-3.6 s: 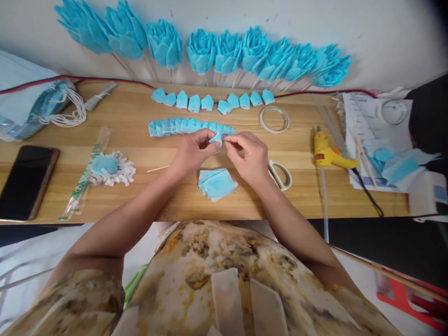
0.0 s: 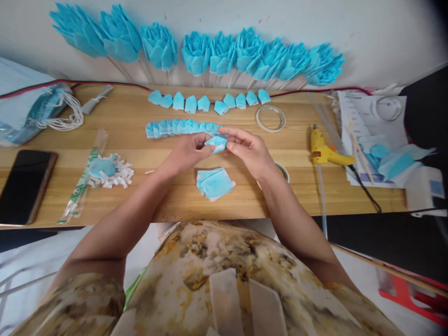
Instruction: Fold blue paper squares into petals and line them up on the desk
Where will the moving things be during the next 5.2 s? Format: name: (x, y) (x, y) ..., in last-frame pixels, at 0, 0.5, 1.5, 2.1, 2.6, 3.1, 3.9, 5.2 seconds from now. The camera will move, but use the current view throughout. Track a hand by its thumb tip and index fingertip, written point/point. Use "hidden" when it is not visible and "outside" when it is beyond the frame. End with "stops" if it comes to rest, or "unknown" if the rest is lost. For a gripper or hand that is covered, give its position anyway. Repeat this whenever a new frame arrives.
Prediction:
folded blue paper petal: (218, 143) (215, 142) (222, 138) (221, 139) (221, 139) (223, 131) (219, 136) (216, 135)
left hand: (217, 147)/(214, 150) (211, 138)/(208, 139) (216, 143)/(217, 144) (213, 144)/(216, 148) (213, 144)/(215, 149) (216, 137)/(212, 145) (220, 144)/(211, 150) (213, 140)/(205, 146)
right hand: (223, 145)/(217, 132) (219, 149)/(219, 153) (223, 145)/(223, 149) (222, 146)/(222, 150) (222, 146)/(222, 151) (226, 138)/(228, 144) (221, 146)/(232, 153) (228, 141)/(223, 143)

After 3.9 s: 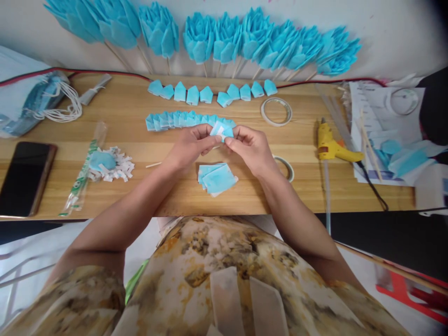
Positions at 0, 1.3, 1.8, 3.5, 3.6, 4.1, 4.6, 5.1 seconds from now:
right hand: (224, 140)/(235, 148) (231, 134)/(226, 137) (225, 138)/(222, 142) (219, 140)/(219, 122) (219, 140)/(219, 122) (225, 140)/(227, 146) (228, 135)/(233, 144) (227, 139)/(227, 144)

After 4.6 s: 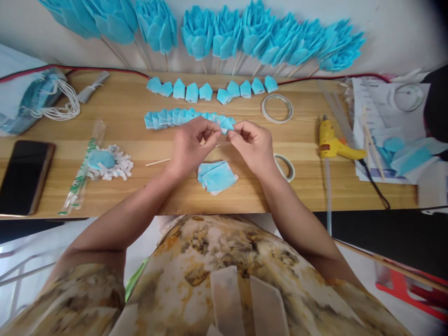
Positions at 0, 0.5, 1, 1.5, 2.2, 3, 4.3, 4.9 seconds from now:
left hand: (222, 133)/(217, 137) (218, 135)/(218, 136) (218, 136)/(217, 139) (217, 136)/(217, 140) (220, 133)/(219, 140) (218, 137)/(215, 146) (216, 135)/(217, 142) (219, 134)/(219, 138)

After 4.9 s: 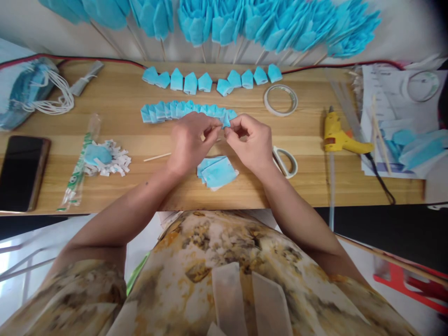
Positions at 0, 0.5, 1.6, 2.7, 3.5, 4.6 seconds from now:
folded blue paper petal: (226, 122) (224, 124) (230, 111) (215, 117) (220, 129) (218, 119)
left hand: (219, 127)/(220, 132) (222, 132)/(215, 139) (182, 92)/(181, 103) (138, 132)/(146, 122) (215, 124)/(211, 131) (212, 120)/(214, 125)
right hand: (224, 129)/(226, 134) (225, 133)/(226, 136) (234, 120)/(238, 127) (221, 128)/(224, 132) (221, 126)/(220, 130) (223, 122)/(223, 126)

